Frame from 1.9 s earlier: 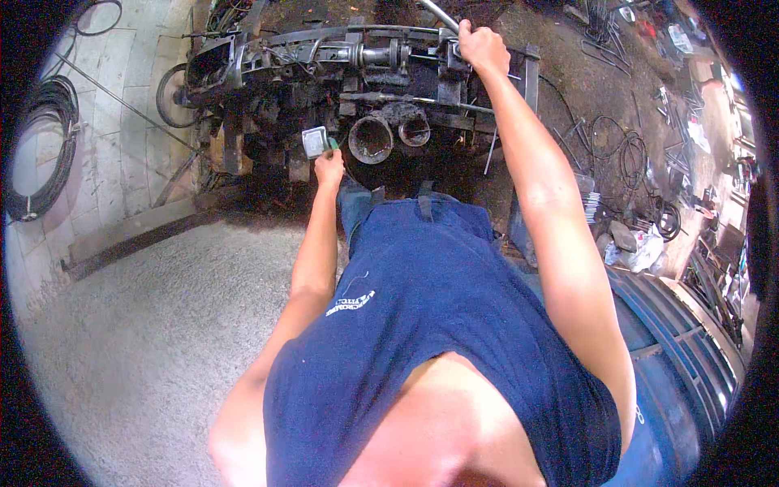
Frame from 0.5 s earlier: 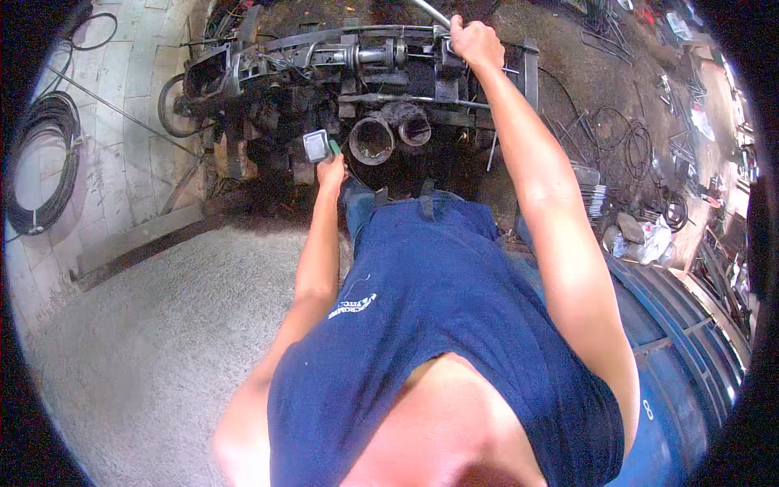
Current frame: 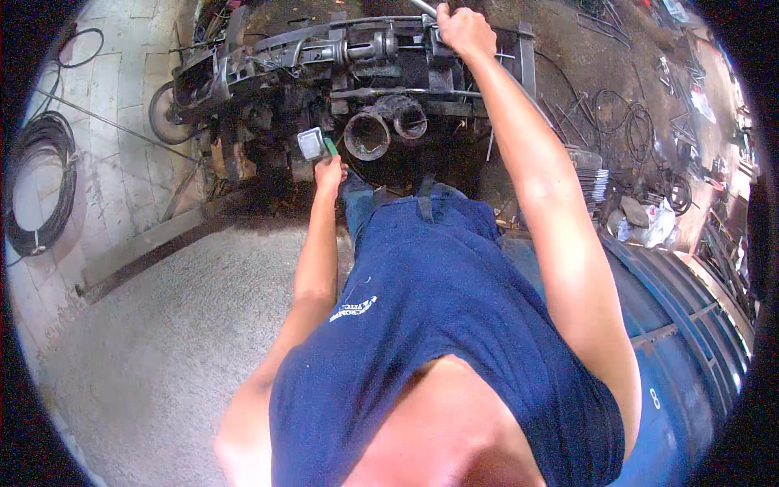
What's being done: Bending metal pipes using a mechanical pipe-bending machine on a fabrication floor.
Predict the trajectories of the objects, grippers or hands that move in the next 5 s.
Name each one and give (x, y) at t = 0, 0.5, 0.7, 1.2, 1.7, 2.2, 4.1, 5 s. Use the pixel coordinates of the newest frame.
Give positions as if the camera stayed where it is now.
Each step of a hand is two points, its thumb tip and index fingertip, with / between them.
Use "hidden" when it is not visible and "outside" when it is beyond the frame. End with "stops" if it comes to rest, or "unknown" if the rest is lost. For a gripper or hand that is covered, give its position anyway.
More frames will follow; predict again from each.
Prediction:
thin metal rod: (491, 140) (491, 140) (491, 140) (484, 120) (459, 170) (233, 106) (219, 68) (221, 70)
black spoked pulley wheel: (173, 112) (173, 112) (173, 112) (173, 112) (173, 112) (173, 102) (200, 99) (192, 103)
left hand: (338, 155)/(341, 158) (350, 166)/(339, 170) (346, 164)/(337, 161) (332, 168)/(324, 158) (273, 131)/(271, 116) (162, 92)/(154, 93) (175, 74)/(183, 80) (170, 106)/(184, 107)
right hand: (440, 11)/(458, 20) (438, 28)/(453, 7) (450, 129)/(454, 119) (476, 138)/(478, 135) (458, 200)/(455, 203) (246, 119)/(251, 130) (224, 54)/(244, 38) (227, 62)/(247, 41)

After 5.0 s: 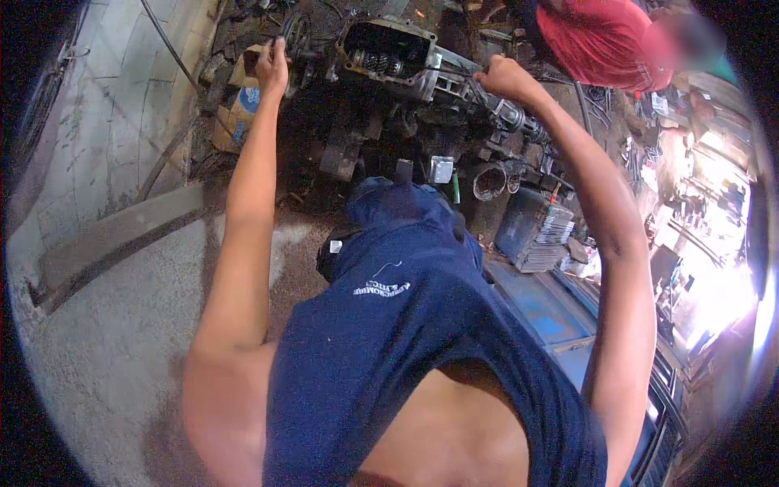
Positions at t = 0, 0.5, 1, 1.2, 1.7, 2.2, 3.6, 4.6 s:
black spoked pulley wheel: (293, 51) (298, 51) (297, 55) (291, 54) (282, 60) (279, 59) (289, 53) (299, 52)
left hand: (283, 41)/(288, 51) (301, 23)/(281, 34) (289, 18)/(284, 26) (295, 17)/(284, 25) (281, 20)/(257, 24) (286, 24)/(262, 28) (274, 64)/(264, 64) (303, 17)/(291, 20)

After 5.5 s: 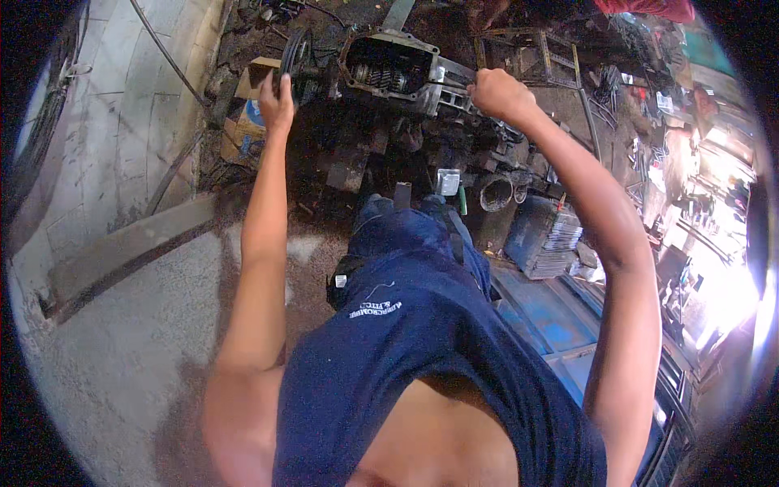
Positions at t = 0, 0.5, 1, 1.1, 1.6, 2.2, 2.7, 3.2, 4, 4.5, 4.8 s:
thin metal rod: (446, 84) (444, 85) (443, 100) (453, 102) (445, 86) (436, 103) (445, 87) stops
left hand: (282, 74)/(274, 72) (292, 35)/(281, 43) (282, 78)/(266, 75) (288, 66)/(275, 60) (291, 38)/(276, 38) (280, 83)/(266, 81) (291, 37)/(276, 46) (287, 53)/(275, 59) (288, 38)/(277, 48) (278, 86)/(264, 87) (291, 42)/(279, 43)
right hand: (479, 86)/(483, 84) (469, 90)/(485, 93) (466, 109)/(470, 105) (480, 110)/(486, 109) (481, 86)/(481, 81) (457, 106)/(469, 114) (470, 89)/(480, 93) (464, 92)/(477, 95) (464, 90)/(470, 88) (461, 87)/(478, 86) (465, 86)/(477, 86)

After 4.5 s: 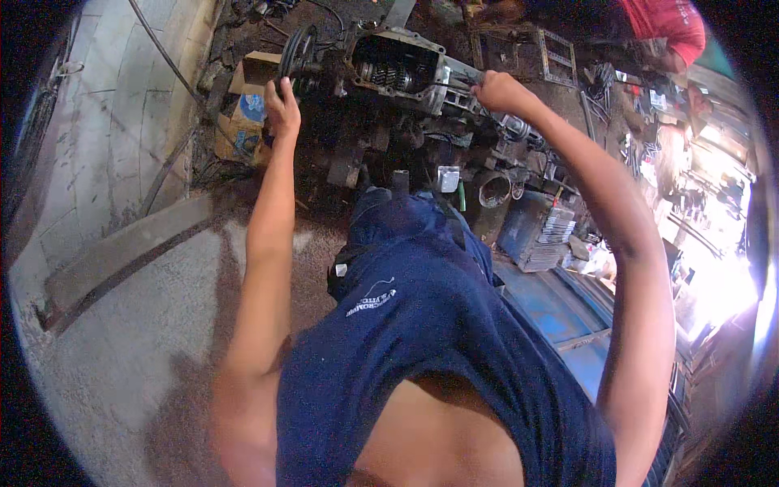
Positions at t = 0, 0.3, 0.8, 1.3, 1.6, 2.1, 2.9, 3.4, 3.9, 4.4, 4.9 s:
thin metal rod: (450, 86) (451, 85) (445, 82) (448, 86) (428, 100) (455, 91) (444, 99) (450, 88) (452, 83) (458, 91) (454, 85)
black spoked pulley wheel: (298, 65) (303, 64) (283, 66) (290, 59) (302, 57) (294, 65) (292, 68) (296, 63) stops
left hand: (285, 78)/(269, 80) (300, 35)/(287, 34) (286, 21)/(269, 37) (281, 58)/(266, 63) (301, 42)/(289, 55) (280, 61)/(279, 61) (290, 3)/(286, 19) (289, 56)/(279, 59) (306, 22)/(287, 29) (286, 57)/(279, 58) (288, 49)/(282, 57)
right hand: (472, 88)/(487, 87) (475, 87)/(486, 87) (463, 86)/(477, 88) (476, 97)/(481, 94) (445, 107)/(458, 113) (483, 95)/(488, 94) (470, 114)/(482, 124) (480, 89)/(479, 89) (471, 83)/(481, 81) (485, 94)/(495, 92) (490, 88)/(491, 85)

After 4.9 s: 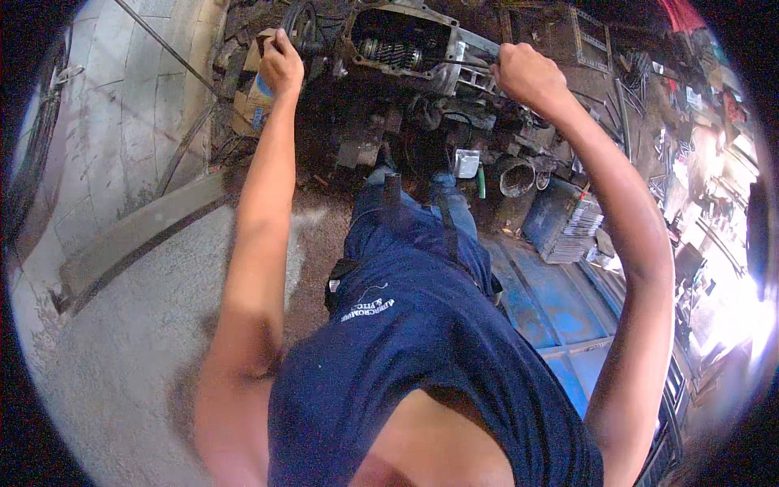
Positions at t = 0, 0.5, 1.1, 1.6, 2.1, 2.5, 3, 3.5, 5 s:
thin metal rod: (465, 63) (470, 64) (464, 66) (462, 68) (457, 63) (458, 59) (464, 60) (457, 82) hidden
left hand: (282, 31)/(280, 38) outside/(282, 22) (290, 39)/(276, 36) (290, 27)/(277, 26) (287, 20)/(280, 26) (288, 23)/(272, 28) outside/(284, 12) (292, 44)/(269, 33) (513, 191)/(518, 169)
right hand: (507, 67)/(509, 63) (492, 65)/(505, 66) (501, 67)/(502, 64) (501, 73)/(506, 73) (486, 60)/(493, 57) (484, 55)/(500, 52) (485, 65)/(504, 61) (481, 90)/(495, 91) (571, 172)/(574, 172)

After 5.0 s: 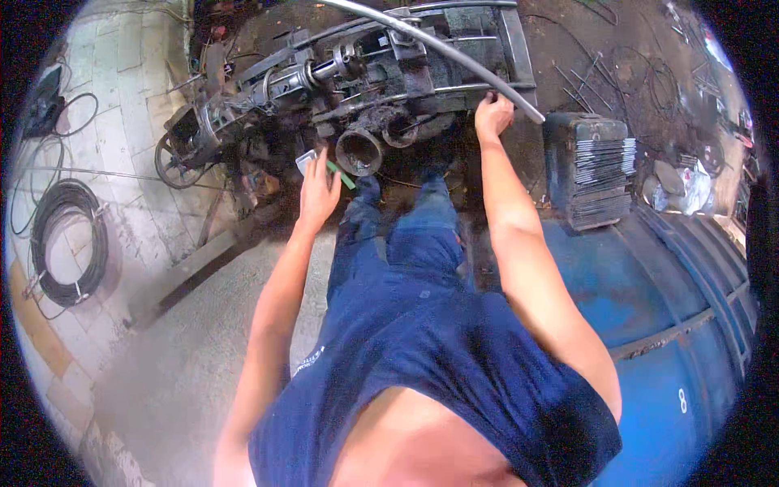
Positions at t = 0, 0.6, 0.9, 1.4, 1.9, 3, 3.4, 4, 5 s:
green switch lever: (342, 175) (335, 173) (330, 166) (327, 161) stops
left hand: (338, 172)/(324, 149) (327, 169)/(340, 171) (326, 159)/(325, 161) (315, 158)/(326, 155) stops
right hand: (487, 95)/(496, 92) (363, 24)/(377, 1) (373, 16)/(399, 7) (374, 9)/(405, 8) (377, 24)/(398, 10) (376, 12)/(404, 10) (376, 11)/(406, 11) stops

